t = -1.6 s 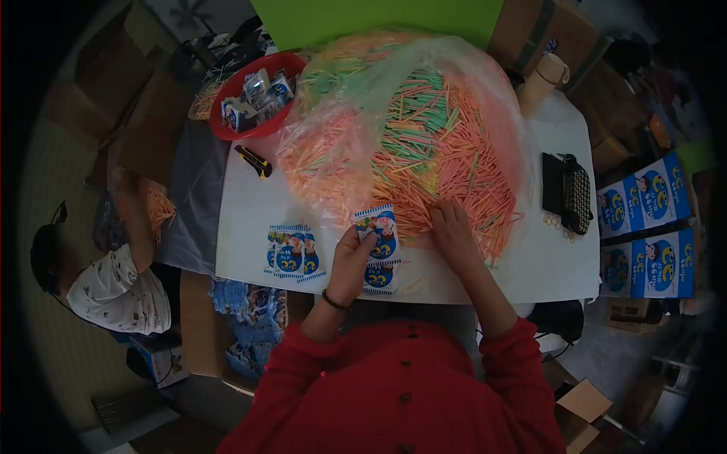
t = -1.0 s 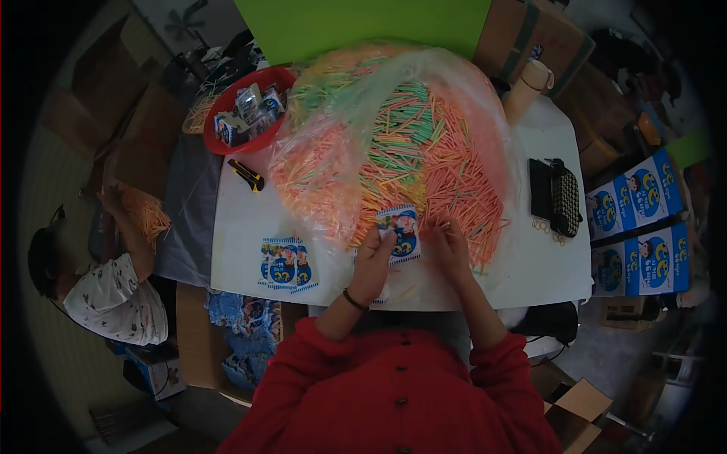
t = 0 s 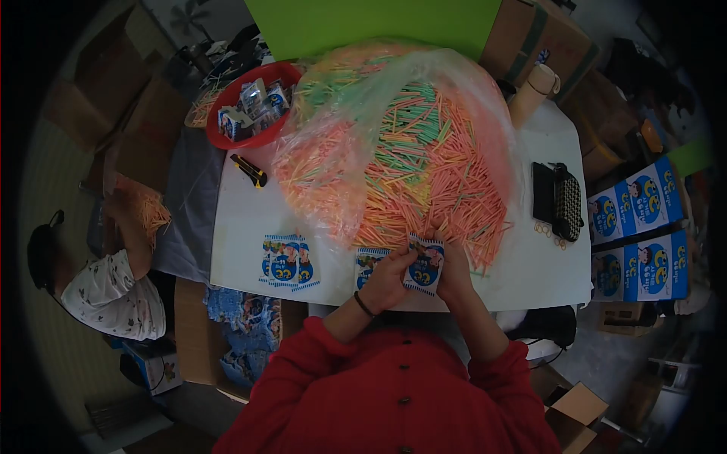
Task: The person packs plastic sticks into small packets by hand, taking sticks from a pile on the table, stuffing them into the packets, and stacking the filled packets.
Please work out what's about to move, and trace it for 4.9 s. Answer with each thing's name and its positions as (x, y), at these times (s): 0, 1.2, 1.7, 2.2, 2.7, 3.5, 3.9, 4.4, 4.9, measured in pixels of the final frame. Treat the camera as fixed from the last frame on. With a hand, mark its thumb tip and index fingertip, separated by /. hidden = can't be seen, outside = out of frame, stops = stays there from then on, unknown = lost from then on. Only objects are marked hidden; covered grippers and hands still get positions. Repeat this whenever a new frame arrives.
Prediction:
blue and white printed packet: (424, 267) (408, 259) (411, 248) (413, 247) (329, 267) (289, 264) stops
bunch of pink plastic sticks: (442, 234) (426, 246) (422, 243) hidden hidden hidden hidden hidden hidden
left hand: (412, 250)/(424, 244) (401, 270)/(409, 260) (406, 251)/(419, 234) (407, 255)/(420, 236) (333, 267)/(326, 252) (376, 270)/(354, 269) (368, 262)/(353, 261) (353, 252)/(351, 243) (351, 246)/(358, 241)
right hand: (438, 232)/(438, 220) (430, 243)/(421, 250) (434, 235)/(419, 212) (415, 248)/(414, 213) (488, 240)/(491, 221) (427, 219)/(446, 217) (445, 228)/(448, 223) (465, 218)/(460, 218) (440, 253)/(449, 247)

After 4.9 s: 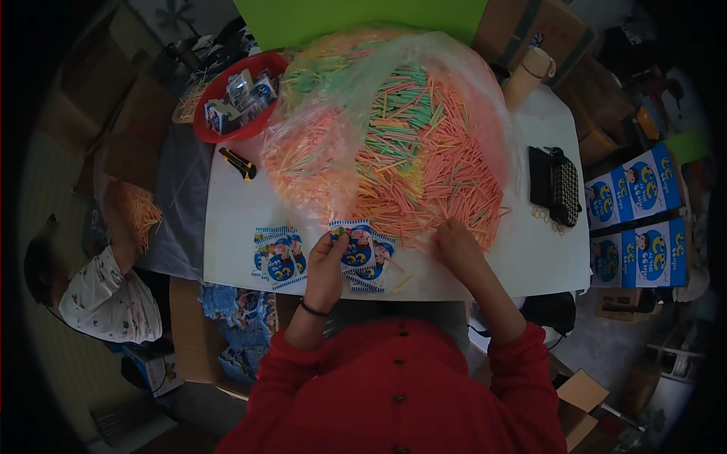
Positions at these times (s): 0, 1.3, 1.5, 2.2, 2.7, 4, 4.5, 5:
blue and white printed packet: (356, 246) (390, 250) (401, 249) (384, 243) (275, 250) stops
blue and white printed packet: hidden hidden hidden hidden (371, 259) (351, 235) (374, 237) (370, 240)
bunch of pink plastic sticks: (442, 225) (457, 216) (435, 235) hidden hidden hidden hidden hidden
left hand: (344, 236)/(350, 231) (391, 251)/(396, 247) (398, 259)/(404, 251) (388, 255)/(392, 235) (277, 251)/(255, 237) (340, 224)/(350, 221) (368, 234)/(376, 224) (364, 236)/(373, 227)
right hand: (436, 241)/(445, 234) (457, 218)/(448, 216) (459, 214)/(438, 221) (440, 236)/(442, 203) (447, 206)/(468, 208) (470, 198)/(461, 199) (458, 212)/(453, 209) (439, 227)/(439, 219)

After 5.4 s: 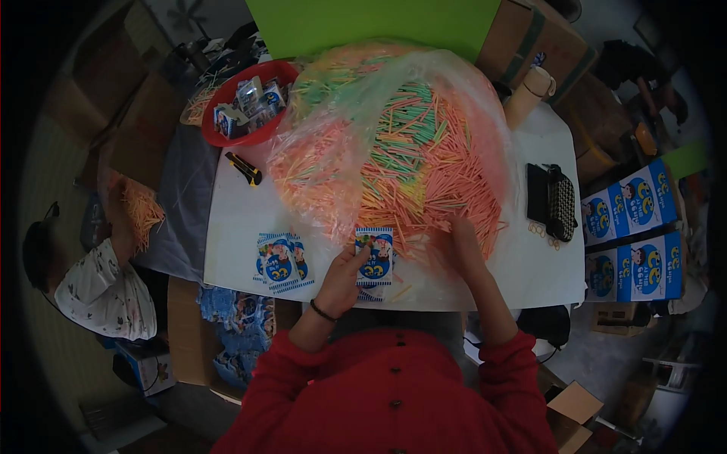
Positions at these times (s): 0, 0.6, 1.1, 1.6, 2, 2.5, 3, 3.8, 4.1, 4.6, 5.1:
blue and white printed packet: (374, 255) (386, 256) (383, 240) (374, 229) (395, 252) (398, 263) (395, 254) (400, 240) (369, 233) (368, 251) (367, 265)
bunch of pink plastic sticks: hidden (457, 221) (447, 219) (460, 218) (427, 241) (417, 248) (415, 235) (410, 231) hidden hidden hidden
left hand: (365, 247)/(376, 242) (376, 251)/(386, 251) (384, 239)/(386, 222) (374, 228)/(382, 220) (390, 265)/(394, 261) (392, 271)/(402, 263) (395, 260)/(401, 244) (393, 241)/(404, 226) (378, 236)/(380, 223) (374, 256)/(374, 235) (385, 273)/(384, 252)
right hand: (442, 234)/(440, 223) (458, 218)/(450, 213) (442, 223)/(439, 219) (478, 207)/(461, 204) (449, 226)/(436, 231) (438, 234)/(421, 244) (406, 245)/(395, 249) (427, 227)/(416, 207) (417, 255)/(419, 246) (417, 261)/(419, 251) (388, 268)/(370, 243)

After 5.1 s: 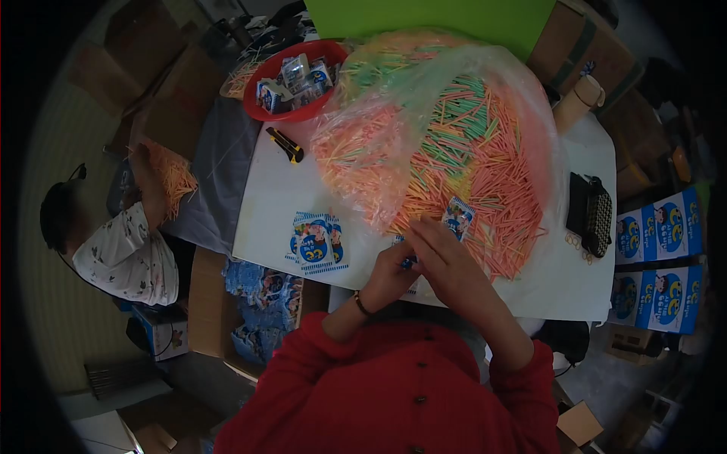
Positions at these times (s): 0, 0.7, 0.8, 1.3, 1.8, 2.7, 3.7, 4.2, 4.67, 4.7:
blue and white printed packet: (408, 255) (340, 242) (336, 239) (343, 238) stops
blue and white printed packet: (457, 219) (457, 219) (457, 219) (460, 225) (454, 208) (442, 233) (457, 236) (440, 235) (314, 231) (315, 234)
bunch of pink plastic sticks: hidden hidden hidden hidden (526, 220) (513, 215) (471, 224) hidden hidden hidden
left hand: (423, 266)/(425, 244) (352, 250)/(335, 225) (344, 250)/(326, 223) (454, 234)/(440, 219) (442, 213)/(448, 203) (439, 231)/(448, 229) (451, 243)/(462, 226) (439, 236)/(442, 216) (320, 232)/(305, 210) (319, 231)/(304, 209)
right hand: (430, 261)/(416, 234) (441, 278)/(437, 255) (471, 265)/(470, 248) (512, 238)/(508, 223) (510, 226)/(512, 215) (520, 210)/(508, 202) (469, 227)/(459, 214) (494, 226)/(502, 196) (486, 261)/(498, 250) (484, 262)/(495, 252)

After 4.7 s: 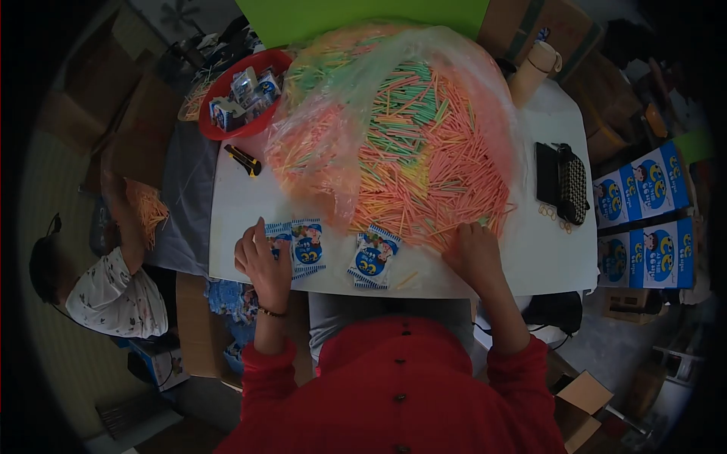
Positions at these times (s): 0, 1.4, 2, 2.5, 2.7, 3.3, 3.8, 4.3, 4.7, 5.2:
blue and white printed packet: (374, 255) (353, 225) (373, 232) (391, 232) (399, 230) (395, 222) (312, 231) (273, 233) stops
blue and white printed packet: hidden (379, 244) (379, 244) (379, 244) (379, 244) (379, 244) (379, 244) (379, 244) (378, 241) (370, 224)
bunch of pink plastic sticks: hidden hidden (457, 208) (458, 211) (434, 219) hidden hidden hidden hidden hidden
bunch of pink plastic sticks: hidden hidden hidden hidden hidden hidden hidden hidden (464, 178) (471, 203)
left hand: (281, 241)/(262, 223) (348, 222)/(355, 217) (366, 225)/(376, 217) (396, 240)/(402, 237) (402, 244)/(408, 237) (400, 230)/(410, 214) (326, 235)/(316, 217) (371, 246)/(359, 225) (383, 239)/(369, 230) (374, 222)/(372, 202)
right hand: (453, 247)/(463, 235) (445, 209)/(453, 204) (452, 211)/(448, 201) (473, 195)/(461, 197) (449, 204)/(436, 204) (459, 191)/(442, 178) (443, 174)/(456, 179) (431, 167)/(446, 172) (463, 178)/(458, 178) (472, 195)/(463, 190)

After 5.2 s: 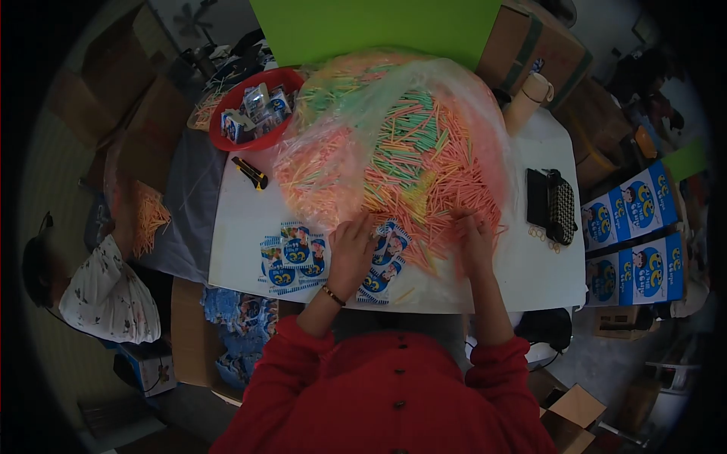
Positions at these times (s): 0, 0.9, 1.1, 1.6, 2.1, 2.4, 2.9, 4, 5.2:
blue and white printed packet: (374, 239) (395, 253) (398, 251) (306, 253) (295, 259) (295, 259) (295, 259) (295, 259) hidden
blue and white printed packet: (391, 242) (391, 242) (391, 242) (391, 242) (391, 242) (388, 245) (378, 237) (409, 248) (301, 254)
bunch of pink plastic sticks: (466, 224) (417, 243) (404, 248) hidden hidden hidden hidden hidden hidden
left hand: (376, 239)/(375, 219) (402, 266)/(406, 258) (401, 266)/(407, 250) (307, 258)/(297, 232) (378, 255)/(368, 235) (387, 247)/(378, 232) (375, 226)/(384, 225) (411, 260)/(419, 242) (376, 270)/(362, 255)
right hand: (466, 216)/(459, 212) (406, 250)/(401, 252) (401, 259)/(393, 238) (462, 233)/(463, 212) (445, 225)/(440, 216) (446, 236)/(443, 227) (470, 216)/(460, 210) (411, 253)/(405, 228) (432, 257)/(431, 249)

